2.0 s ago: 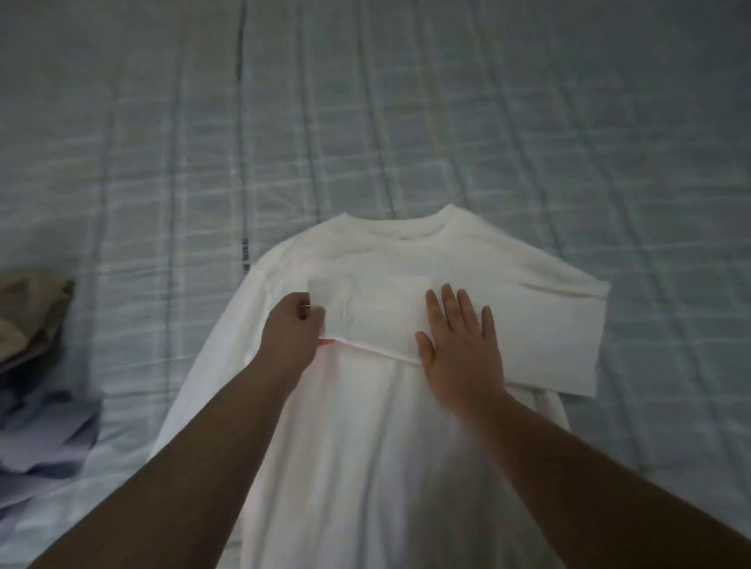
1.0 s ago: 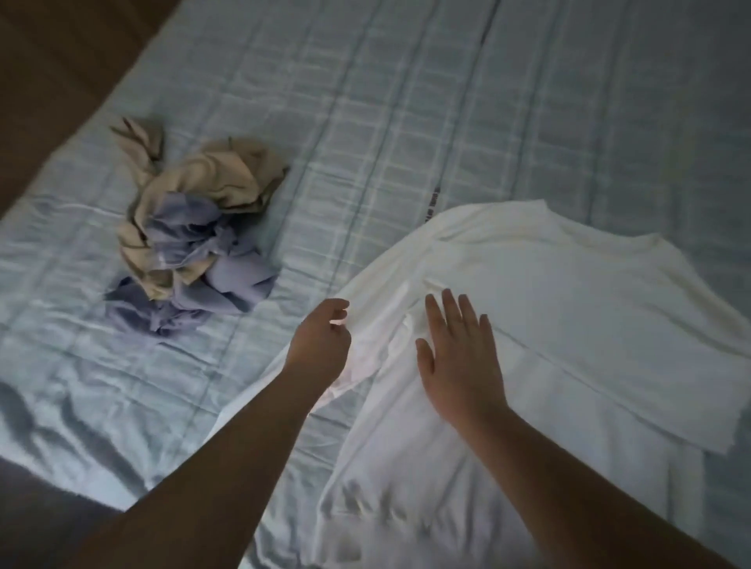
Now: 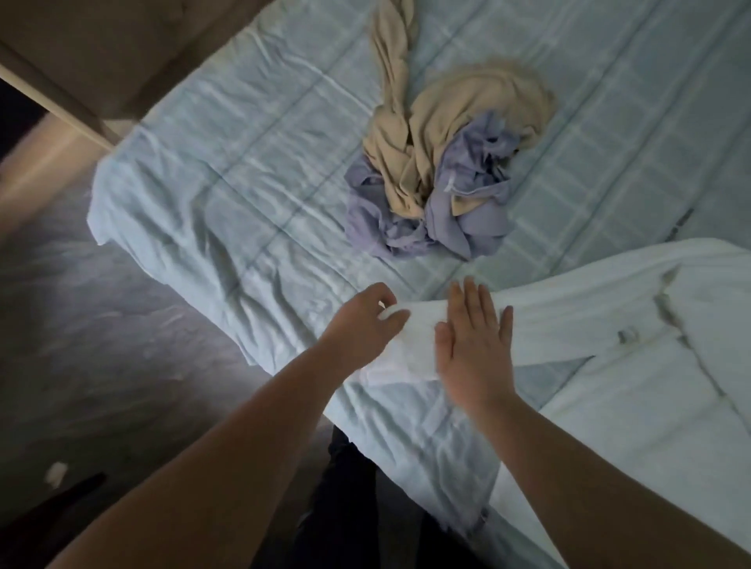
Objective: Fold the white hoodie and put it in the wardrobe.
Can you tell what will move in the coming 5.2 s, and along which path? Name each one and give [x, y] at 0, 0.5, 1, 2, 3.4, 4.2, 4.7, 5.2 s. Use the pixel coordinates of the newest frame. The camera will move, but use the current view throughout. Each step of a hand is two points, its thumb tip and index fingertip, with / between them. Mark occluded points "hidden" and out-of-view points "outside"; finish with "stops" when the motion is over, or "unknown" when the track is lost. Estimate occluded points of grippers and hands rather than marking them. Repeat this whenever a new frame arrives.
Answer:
white printed sweatshirt: [651, 381] [610, 355] [619, 351] outside outside [746, 467] [740, 482] [749, 507]
left hand: [405, 309]/[392, 312] [367, 293]/[355, 286] [358, 292]/[356, 282] [559, 351]/[552, 283] outside [746, 422]/outside [524, 488]/[533, 434] [518, 491]/[506, 474]
right hand: [447, 322]/[458, 286] [420, 300]/[435, 258] [407, 311]/[420, 269] [613, 301]/[602, 323] outside outside outside outside

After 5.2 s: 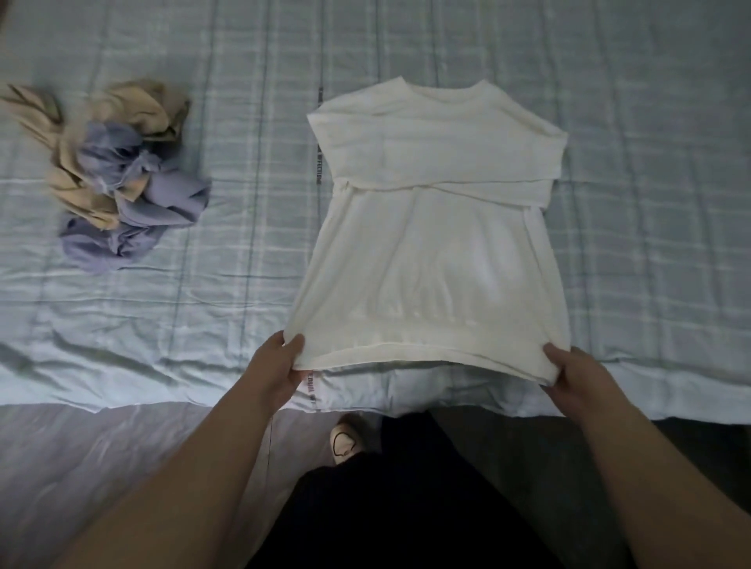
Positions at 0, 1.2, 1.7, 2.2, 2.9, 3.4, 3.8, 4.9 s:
white printed sweatshirt: [432, 232] [444, 177] [448, 171] [445, 166] [444, 165] [440, 177] [450, 165] [491, 184]
left hand: [302, 338]/[304, 336] [332, 147]/[338, 145] [360, 97]/[361, 99] [374, 127]/[372, 100] [377, 152]/[373, 133] [355, 196]/[351, 173] [434, 168]/[436, 151] [541, 144]/[548, 146]
right hand: [543, 348]/[539, 344] [576, 177]/[576, 164] [550, 116]/[544, 116] [534, 122]/[537, 107] [523, 164]/[531, 137] [519, 222]/[535, 201] [549, 200]/[561, 184] [549, 218]/[552, 222]

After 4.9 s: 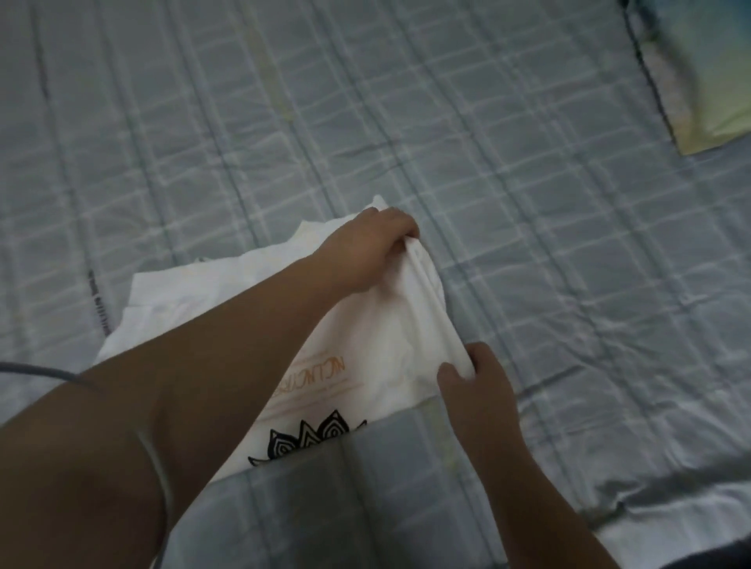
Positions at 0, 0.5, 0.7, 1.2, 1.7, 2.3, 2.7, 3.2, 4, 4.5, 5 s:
white printed sweatshirt: [346, 340] [184, 369] [145, 378] [136, 391] [138, 388] [175, 374] [153, 382] [158, 380] [169, 375] [198, 426] [126, 413]
left hand: [392, 249]/[404, 243] [172, 291]/[169, 283] [91, 325]/[90, 317] [79, 374]/[75, 333] [64, 379]/[69, 340] [157, 416]/[139, 372] [119, 374]/[108, 331] [119, 378]/[113, 336] [153, 485]/[146, 419] outside/[161, 491] [53, 427]/[55, 427]
right hand: [442, 366]/[450, 367] [214, 439]/[205, 387] [110, 501]/[94, 443] [100, 527]/[93, 512] [106, 491]/[89, 461] [198, 379]/[198, 331] [161, 334]/[161, 292] [181, 340]/[177, 299] [268, 432]/[232, 392] [305, 502]/[262, 456] [218, 382]/[182, 382]

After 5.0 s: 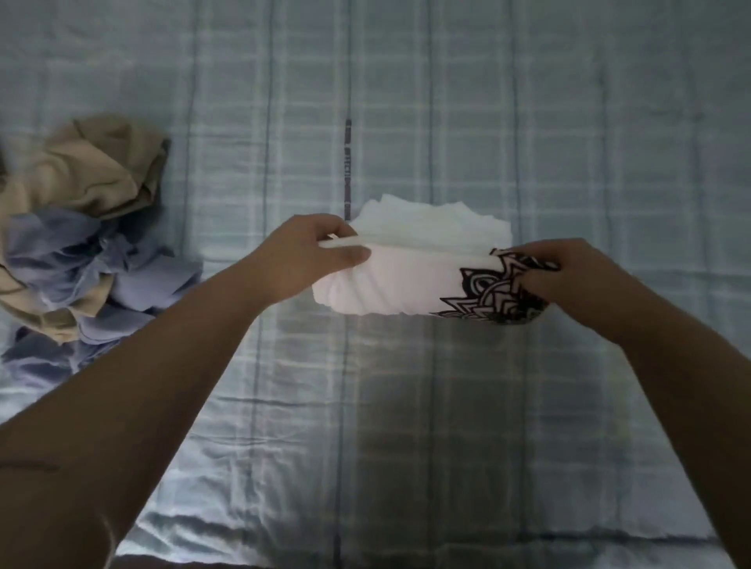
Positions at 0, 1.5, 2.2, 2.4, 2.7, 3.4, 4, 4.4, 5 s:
white printed sweatshirt: [428, 267] [432, 246] [434, 245] [439, 274] [443, 456] hidden hidden hidden hidden
left hand: [365, 251]/[360, 251] [365, 216]/[349, 234] [374, 215]/[344, 236] [363, 237]/[359, 250] [212, 305]/[220, 287] unknown
right hand: [518, 279]/[494, 264] [503, 226]/[502, 236] [506, 206]/[504, 237] [523, 221]/[512, 263] [622, 225]/[549, 237] unknown

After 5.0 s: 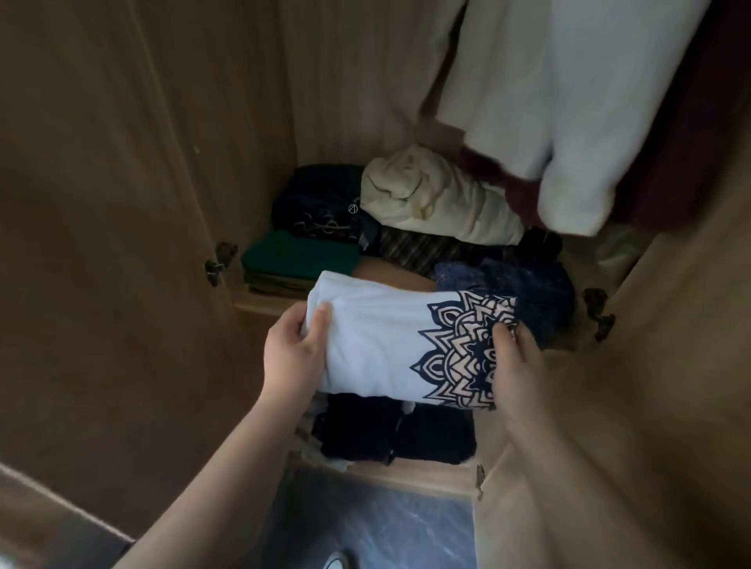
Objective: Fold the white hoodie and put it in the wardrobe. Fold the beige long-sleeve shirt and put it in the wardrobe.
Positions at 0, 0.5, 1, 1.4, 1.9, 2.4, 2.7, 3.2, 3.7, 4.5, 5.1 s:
white printed sweatshirt: [408, 344] [397, 262] [401, 256] [393, 275] [391, 266] [385, 321] hidden hidden hidden hidden hidden
left hand: [324, 303]/[328, 326] [359, 253]/[356, 268] [386, 260]/[377, 246] [405, 296]/[403, 283] [409, 287]/[412, 265] outside unknown
right hand: [498, 321]/[487, 317] [455, 264]/[454, 279] [435, 261]/[440, 248] [420, 291]/[427, 282] [432, 285]/[443, 267] outside unknown

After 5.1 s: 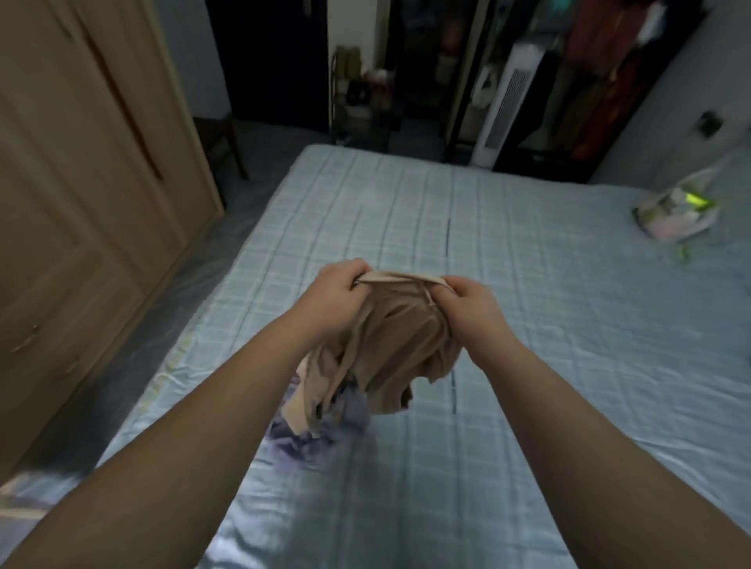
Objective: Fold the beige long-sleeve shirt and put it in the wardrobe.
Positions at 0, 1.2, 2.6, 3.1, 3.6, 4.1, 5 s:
beige long-sleeve shirt: [381, 343] [653, 547] outside [534, 559] outside outside [553, 446]
left hand: [367, 284]/[371, 289] outside outside outside/[503, 530] outside outside [502, 346]/[506, 349]
right hand: [429, 284]/[427, 304] outside outside outside outside outside [622, 356]/[629, 371]

